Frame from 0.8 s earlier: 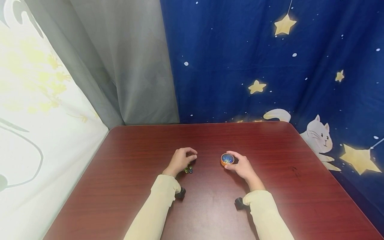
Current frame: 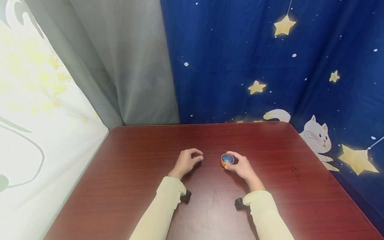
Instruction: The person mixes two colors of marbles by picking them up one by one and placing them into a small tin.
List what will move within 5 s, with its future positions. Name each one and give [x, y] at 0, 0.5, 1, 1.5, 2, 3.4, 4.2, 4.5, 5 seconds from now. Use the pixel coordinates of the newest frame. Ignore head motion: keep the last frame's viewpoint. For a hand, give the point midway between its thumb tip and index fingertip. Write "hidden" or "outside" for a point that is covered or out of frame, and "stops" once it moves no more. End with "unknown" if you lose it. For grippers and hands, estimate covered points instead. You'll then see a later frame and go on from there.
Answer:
yellow glass marble: [202, 156] [207, 157] [212, 158] [215, 159] [220, 159] [224, 160] hidden hidden hidden
left hand: [199, 157] [204, 158] [210, 159] [213, 160] [218, 160] [221, 162] [217, 160] [214, 160] [209, 159]

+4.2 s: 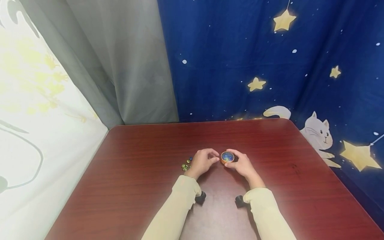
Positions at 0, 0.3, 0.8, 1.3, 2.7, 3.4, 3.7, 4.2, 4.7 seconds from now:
left hand: [216, 158] [213, 158] [208, 157] [200, 156] [190, 158] [190, 159] [190, 160] [190, 159] [192, 156]

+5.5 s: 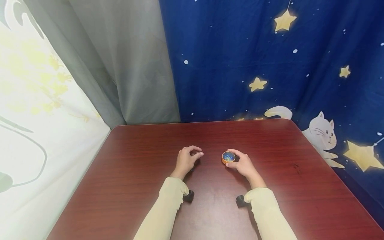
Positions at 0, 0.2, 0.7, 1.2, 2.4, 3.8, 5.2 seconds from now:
blue glass marble: [201, 152] [204, 153] [209, 153] [214, 156] [224, 158] [225, 159] hidden
left hand: [199, 153] [201, 154] [206, 154] [211, 156] [221, 159] [223, 160] [222, 165]

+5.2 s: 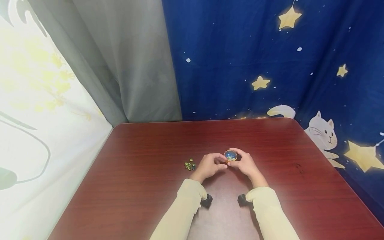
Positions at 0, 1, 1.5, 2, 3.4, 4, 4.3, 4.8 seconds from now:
left hand: [224, 164] [213, 158] [206, 157] [200, 156] [191, 158] stops

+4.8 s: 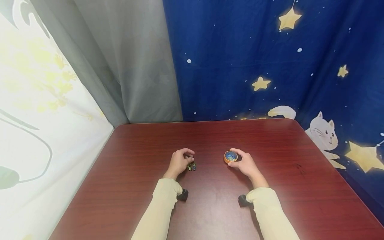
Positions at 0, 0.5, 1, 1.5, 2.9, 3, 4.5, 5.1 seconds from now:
yellow glass marble: [193, 157] [193, 153] [197, 153] [210, 161] hidden hidden hidden [225, 166]
left hand: [191, 157] [190, 154] [194, 153] [200, 154] [221, 166] [221, 166] [228, 170] [224, 169]

